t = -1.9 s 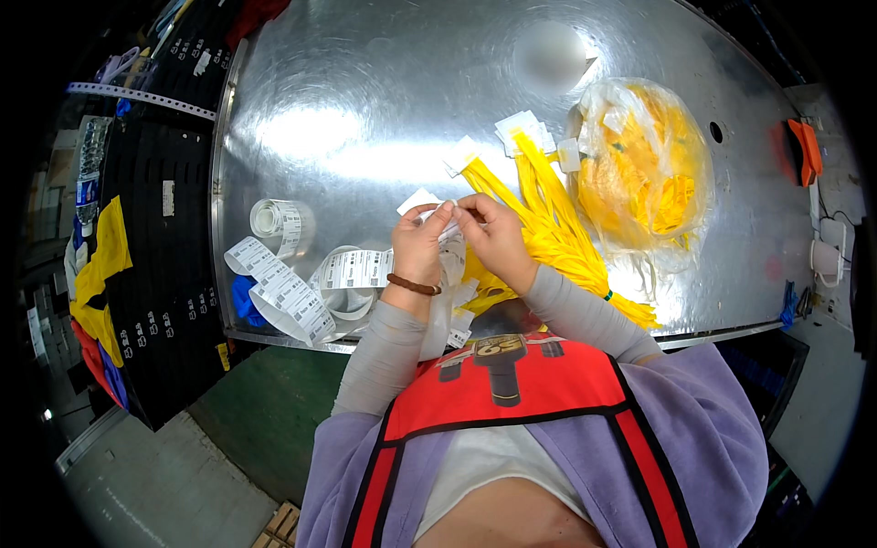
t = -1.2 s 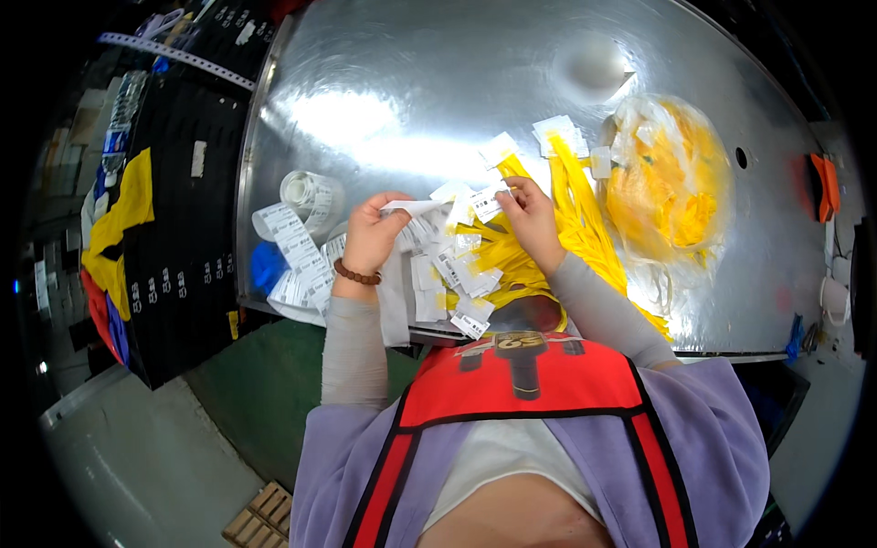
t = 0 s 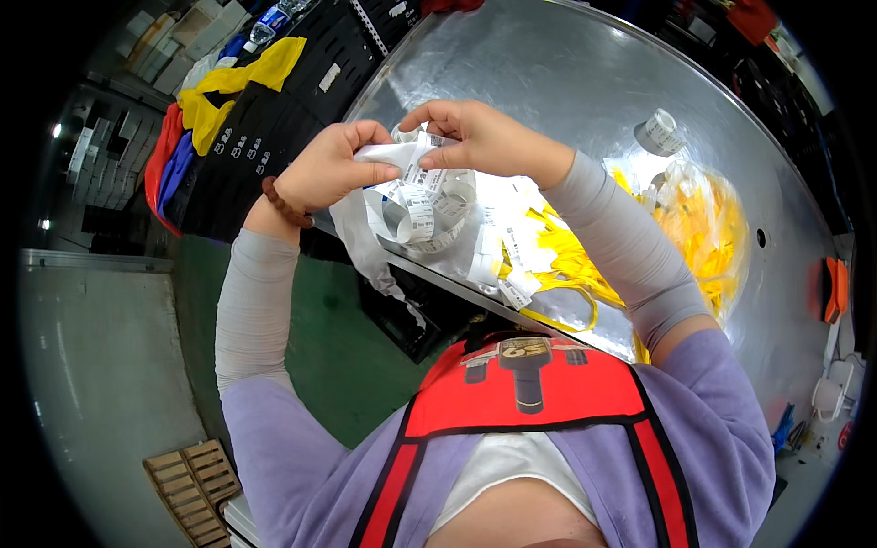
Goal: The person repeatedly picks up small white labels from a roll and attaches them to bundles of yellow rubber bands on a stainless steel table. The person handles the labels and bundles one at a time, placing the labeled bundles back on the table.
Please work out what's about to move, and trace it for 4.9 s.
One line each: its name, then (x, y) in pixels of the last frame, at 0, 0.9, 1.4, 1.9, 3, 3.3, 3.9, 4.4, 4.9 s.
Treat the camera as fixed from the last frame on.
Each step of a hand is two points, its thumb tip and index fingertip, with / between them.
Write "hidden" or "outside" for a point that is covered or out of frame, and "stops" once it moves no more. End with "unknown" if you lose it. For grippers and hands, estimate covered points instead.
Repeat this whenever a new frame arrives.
long strip of white printed labels: (408, 167) (366, 149) (397, 160) (442, 134) (279, 134) (308, 77) (278, 188) (278, 495) (235, 398)
left hand: (396, 170)/(396, 158) (210, 145)/(195, 143) (415, 240)/(372, 204) (340, 187)/(341, 193) (189, 85)/(194, 74) (235, 30)/(251, 23) (310, 347)/(331, 305) outside (205, 405)/(215, 382)
right hand: (423, 167)/(408, 137) (269, 49)/(280, 46) unknown

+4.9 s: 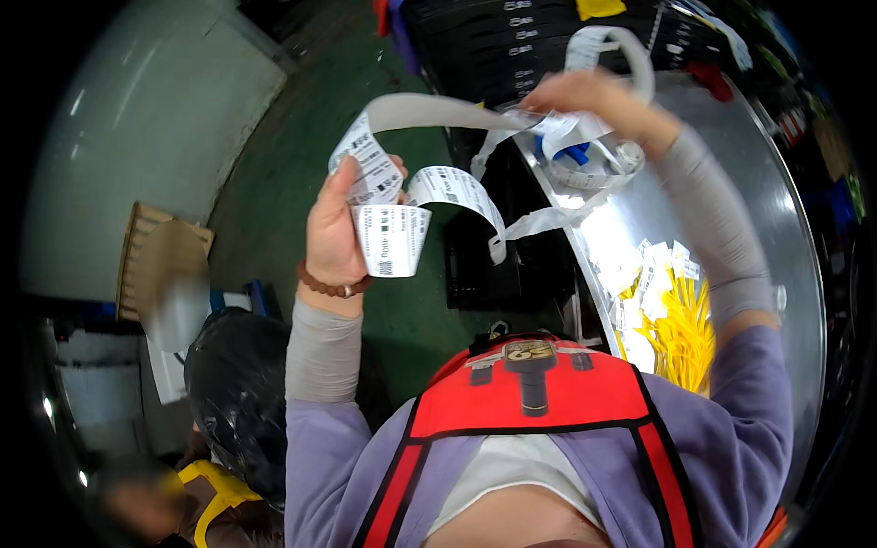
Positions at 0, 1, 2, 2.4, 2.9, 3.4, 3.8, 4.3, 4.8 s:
long strip of white printed labels: (377, 185) (443, 28) (361, 28) (320, 22) (395, 94) (310, 103) (336, 85) (462, 177) (571, 174)
left hand: (342, 161)/(377, 151) (385, 63)/(399, 65) (225, 2)/outside (160, 60)/(172, 26) (308, 70)/(324, 58) (267, 30)/(287, 19) (277, 9)/outside (289, 57)/(308, 51) (381, 90)/(386, 93)

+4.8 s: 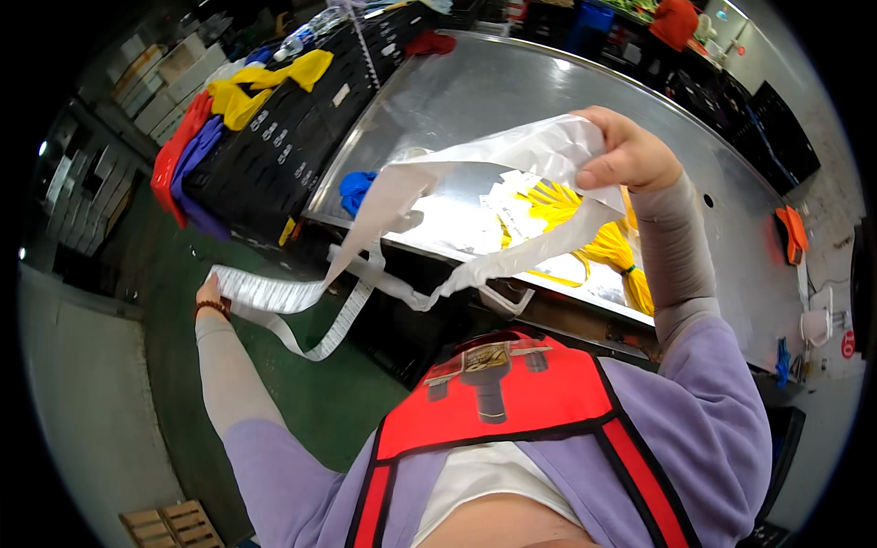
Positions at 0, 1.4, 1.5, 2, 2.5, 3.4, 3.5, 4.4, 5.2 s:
long strip of white printed labels: (384, 205) (404, 198) (421, 198) (423, 243) (516, 204) (537, 212) (530, 228) (532, 198) (539, 203)
left hand: (213, 272)/(218, 272) (339, 284)/(310, 270) (409, 242)/(367, 201) (420, 238)/(423, 227) (518, 204)/(509, 193) (539, 203)/(539, 203) (533, 219)/(532, 213) (535, 184)/(537, 185) (539, 186)/(540, 188)
right hand: (582, 184)/(544, 153) (448, 188)/(427, 178) (455, 192)/(429, 180) (454, 250)/(442, 242) (523, 211)/(519, 206) (561, 165)/(565, 162) (568, 164)/(571, 158) (573, 170)/(566, 169) (565, 188)/(559, 189)

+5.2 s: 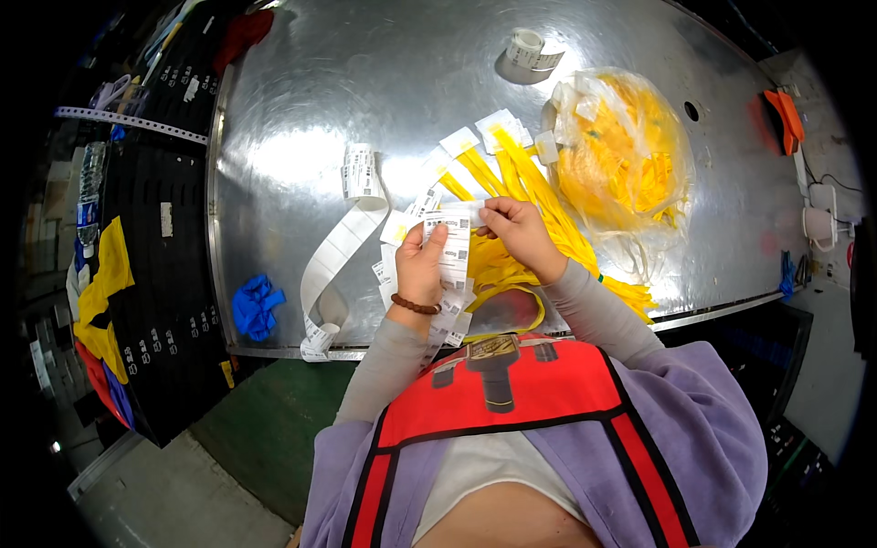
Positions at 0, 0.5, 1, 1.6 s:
right hand: (482, 213)/(474, 211) (472, 224)/(464, 222) (468, 229)/(461, 223) (468, 221)/(463, 221)

